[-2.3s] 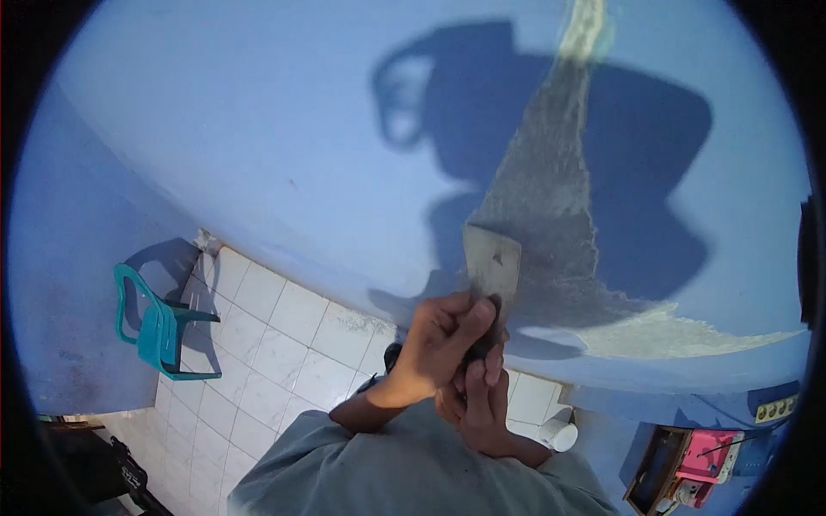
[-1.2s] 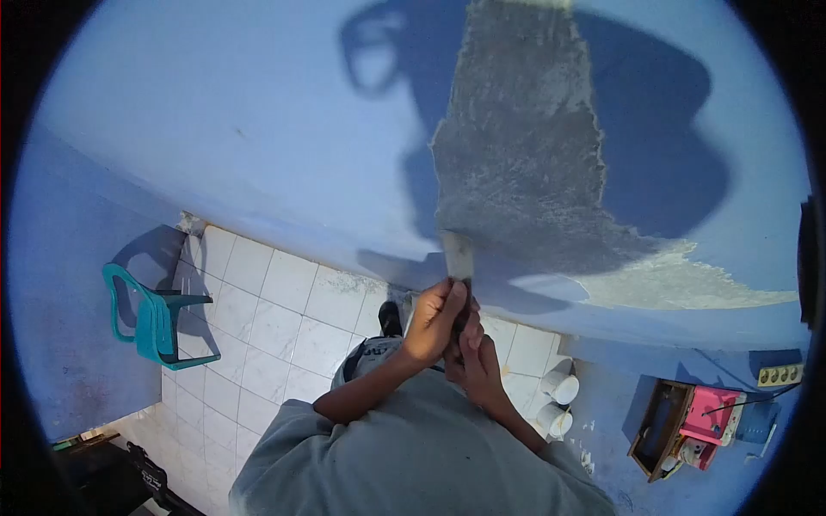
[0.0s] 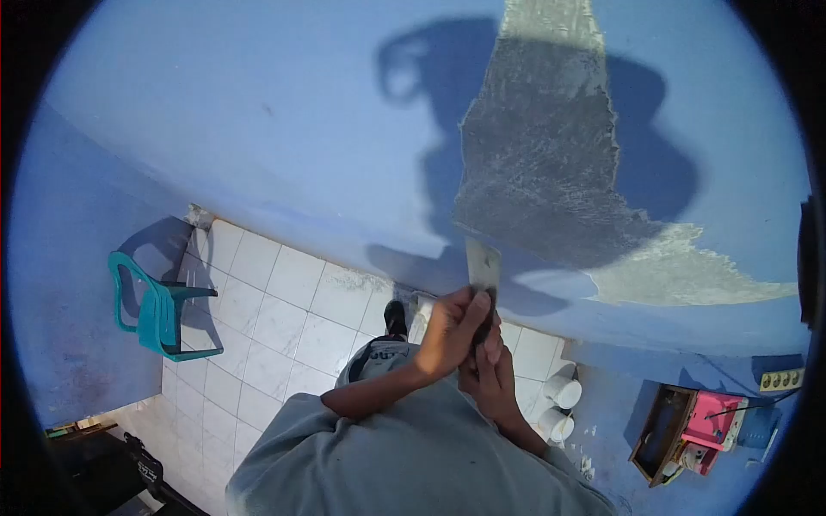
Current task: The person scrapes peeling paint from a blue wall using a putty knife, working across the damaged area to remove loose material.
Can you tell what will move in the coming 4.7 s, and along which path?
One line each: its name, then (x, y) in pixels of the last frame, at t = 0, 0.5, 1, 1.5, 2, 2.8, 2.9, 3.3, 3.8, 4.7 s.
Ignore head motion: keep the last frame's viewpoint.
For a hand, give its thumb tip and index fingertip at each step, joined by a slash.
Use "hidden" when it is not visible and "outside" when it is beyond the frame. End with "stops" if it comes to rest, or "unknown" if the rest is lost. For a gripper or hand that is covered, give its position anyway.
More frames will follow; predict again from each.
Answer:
metal putty knife with black handle: (484, 288) (486, 285) (487, 284) (481, 266) (472, 254) (484, 282) (475, 257) (480, 275) (480, 273) (461, 254)
left hand: (480, 292)/(490, 316) (480, 286)/(490, 313) (484, 281)/(495, 307) (477, 270)/(492, 294) (470, 253)/(485, 277) (475, 271)/(492, 295) (472, 260)/(488, 284) (472, 273)/(485, 298) (472, 268)/(485, 292) (457, 257)/(474, 280)
right hand: (477, 345)/(471, 370) (478, 341)/(467, 364) (494, 331)/(471, 354) (490, 327)/(470, 354) (474, 319)/(468, 341) (489, 327)/(478, 354) (486, 317)/(477, 344) (485, 326)/(475, 358) (482, 324)/(472, 353) (475, 316)/(462, 348)

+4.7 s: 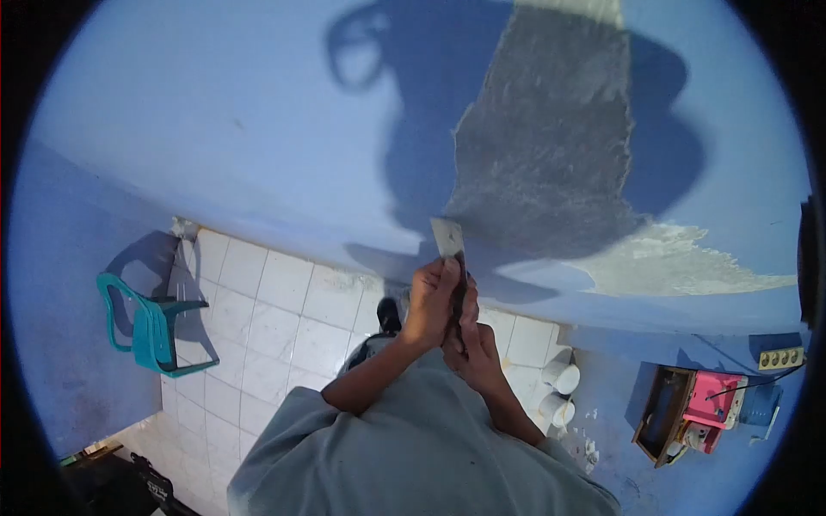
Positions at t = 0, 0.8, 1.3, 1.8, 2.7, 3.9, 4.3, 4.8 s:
metal putty knife with black handle: (454, 259) (486, 297) (493, 308) (466, 277) (473, 283) (461, 265) (473, 256) (475, 254)
left hand: (451, 263)/(470, 286) (486, 292)/(492, 316) (486, 307)/(499, 317) (466, 282)/(476, 289) (471, 277)/(481, 286) (467, 268)/(478, 276) (470, 255)/(481, 272) (474, 260)/(482, 273)
right hand: (473, 322)/(462, 354) (497, 348)/(466, 359) (501, 359)/(469, 350) (478, 338)/(459, 311) (486, 327)/(472, 359) (464, 327)/(453, 310) (481, 318)/(459, 309) (481, 318)/(468, 347)

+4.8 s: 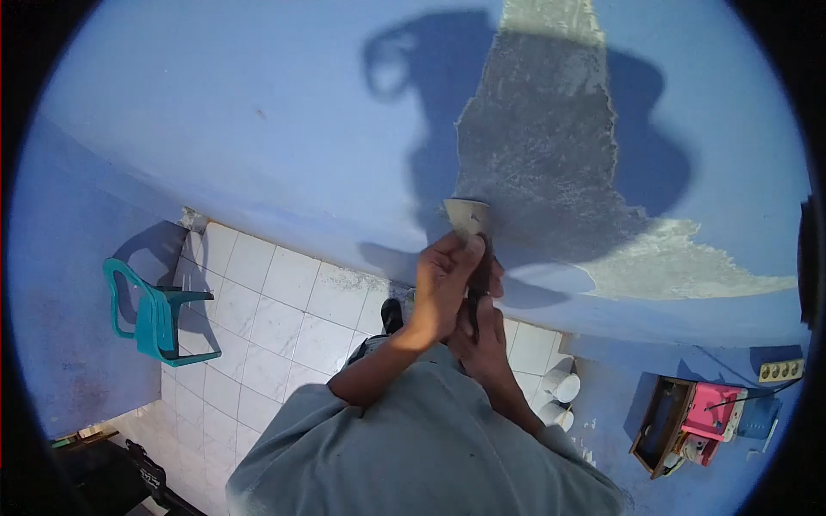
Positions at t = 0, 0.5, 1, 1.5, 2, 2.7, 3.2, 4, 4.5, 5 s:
metal putty knife with black handle: (476, 248) (483, 263) (475, 280) (484, 285) (481, 261) (484, 280) (430, 217) (479, 280) (456, 254) (439, 245)
left hand: (475, 253)/(482, 266) (475, 254)/(483, 272) (470, 273)/(479, 287) (485, 281)/(491, 297) (480, 260)/(488, 278) (480, 280)/(488, 295) (423, 215)/(438, 242) (473, 278)/(481, 292) (455, 259)/(463, 279) (438, 250)/(453, 272)
right hand: (481, 310)/(467, 340) (488, 315)/(472, 346) (480, 325)/(465, 351) (493, 337)/(475, 367) (487, 320)/(469, 353) (486, 334)/(469, 363) (448, 287)/(438, 323) (482, 330)/(469, 362) (465, 317)/(452, 350) (453, 310)/(438, 342)

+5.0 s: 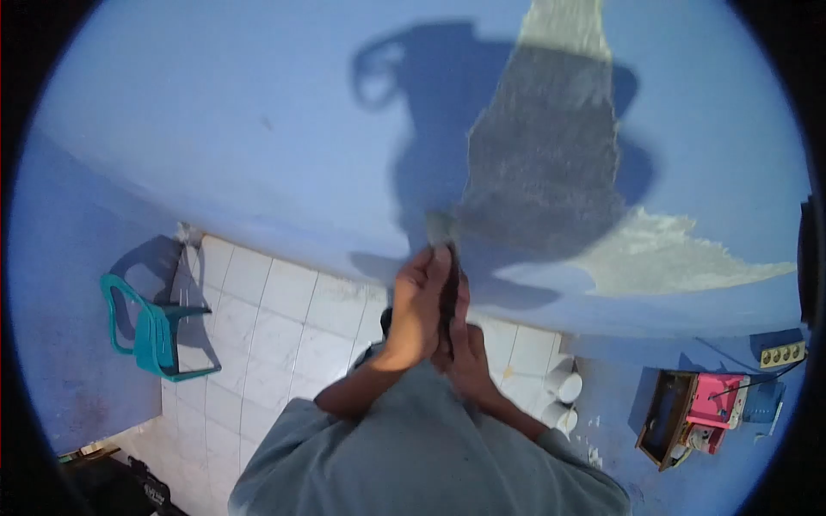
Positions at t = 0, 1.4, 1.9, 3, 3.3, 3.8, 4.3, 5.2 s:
metal putty knife with black handle: (445, 252) (461, 281) (454, 256) (476, 296) (483, 287) (482, 264) (478, 255) (496, 291)
left hand: (446, 257)/(461, 278) (458, 284)/(466, 294) (458, 260)/(463, 266) (561, 498)/(572, 493) (489, 361)/(483, 364) (481, 262)/(500, 267) (471, 250)/(493, 270) (488, 288)/(508, 306)
right hand: (462, 315)/(447, 347) (473, 335)/(453, 356) (465, 322)/(442, 351) (488, 335)/(482, 355) (482, 313)/(478, 319) (502, 308)/(465, 332) (488, 312)/(462, 311) (513, 335)/(483, 366)

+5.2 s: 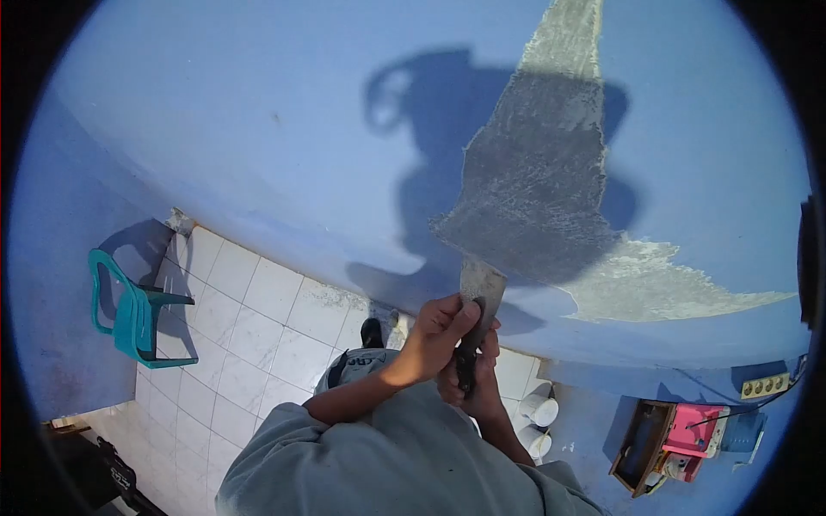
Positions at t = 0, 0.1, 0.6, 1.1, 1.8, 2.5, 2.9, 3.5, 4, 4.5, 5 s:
metal putty knife with black handle: (478, 304) (477, 303) (464, 265) (485, 316) (473, 305) (458, 266) (475, 302) (468, 286) (464, 306) (457, 289) (455, 284)
left hand: (470, 300)/(488, 320) (473, 300)/(491, 323) (458, 257)/(474, 283) (474, 312)/(486, 320) (462, 291)/(472, 303) (453, 261)/(462, 283) (469, 285)/(478, 302) (466, 282)/(473, 300) (466, 304)/(473, 313) (455, 289)/(460, 298) (453, 288)/(458, 296)
right hand: (491, 349)/(460, 377) (489, 360)/(452, 381) (466, 329)/(443, 349) (483, 358)/(469, 328) (478, 336)/(457, 340) (468, 326)/(439, 344) (451, 355)/(470, 317) (461, 348)/(456, 320) (473, 355)/(450, 331) (465, 333)/(443, 369) (464, 335)/(445, 311)

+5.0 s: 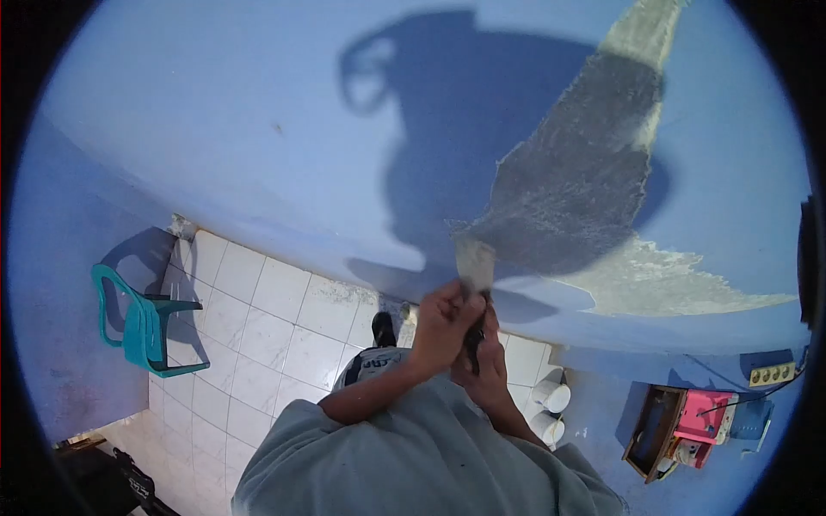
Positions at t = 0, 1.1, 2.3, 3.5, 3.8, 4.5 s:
metal putty knife with black handle: (478, 290) (479, 290) (438, 258) (496, 313) (367, 228) (464, 274)
left hand: (477, 296)/(482, 303) (477, 293)/(482, 299) (443, 261)/(453, 276) (495, 311)/(503, 320) (373, 243)/(393, 255) (463, 276)/(473, 286)
right hand: (488, 342)/(467, 316) (488, 332)/(473, 366) (466, 310)/(457, 349) (506, 355)/(488, 380) (418, 291)/(411, 309) (486, 324)/(482, 362)

